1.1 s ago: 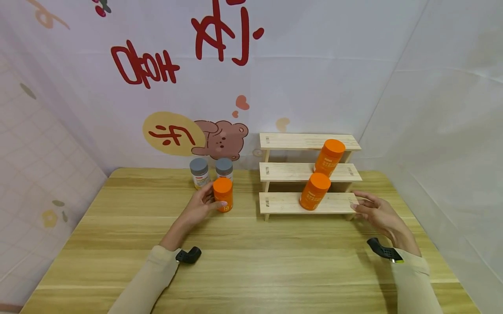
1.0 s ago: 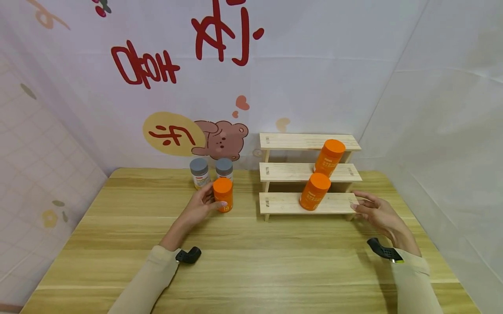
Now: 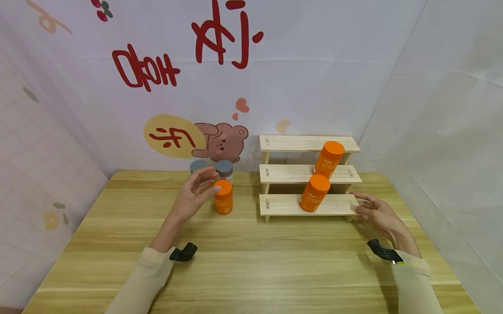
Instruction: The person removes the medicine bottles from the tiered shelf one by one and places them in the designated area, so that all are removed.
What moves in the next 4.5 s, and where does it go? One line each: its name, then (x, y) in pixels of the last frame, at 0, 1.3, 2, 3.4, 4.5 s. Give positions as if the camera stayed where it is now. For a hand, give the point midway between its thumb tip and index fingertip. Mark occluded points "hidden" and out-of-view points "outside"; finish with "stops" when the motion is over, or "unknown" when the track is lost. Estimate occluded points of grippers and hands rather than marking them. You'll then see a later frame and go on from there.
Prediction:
left hand: (215, 180) (263, 162) (291, 160) (333, 154) (331, 157)

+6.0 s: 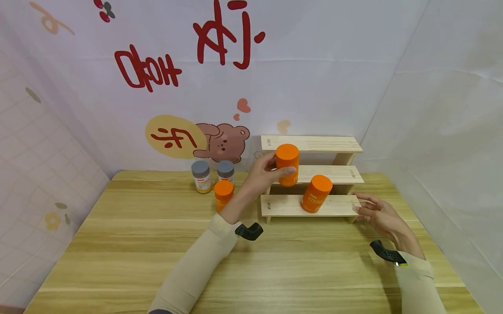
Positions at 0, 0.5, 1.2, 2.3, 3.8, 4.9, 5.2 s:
orange medicine bottle: (288, 165) (270, 172) (231, 171) (192, 181) (196, 197) stops
left hand: (293, 162) (275, 169) (235, 168) (192, 178) (193, 192) (197, 170) (209, 173)

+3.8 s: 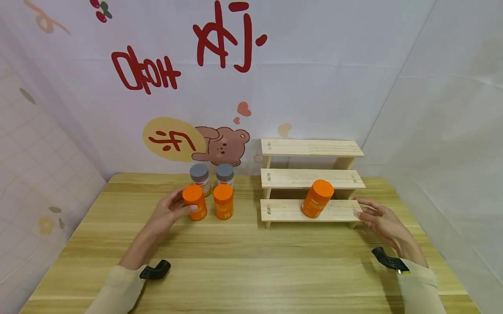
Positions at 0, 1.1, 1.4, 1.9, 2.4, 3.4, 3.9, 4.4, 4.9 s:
left hand: (191, 196) (196, 175) (209, 178) (235, 188) (259, 199) (307, 199) (321, 196) stops

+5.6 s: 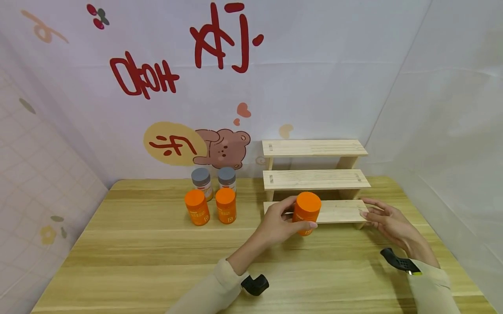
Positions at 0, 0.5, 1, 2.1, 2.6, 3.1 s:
orange medicine bottle: (306, 214) (291, 220) (270, 219) (232, 233) (229, 238) (227, 237)
left hand: (314, 213) (299, 221) (277, 219) (238, 233) (234, 239) (228, 239)

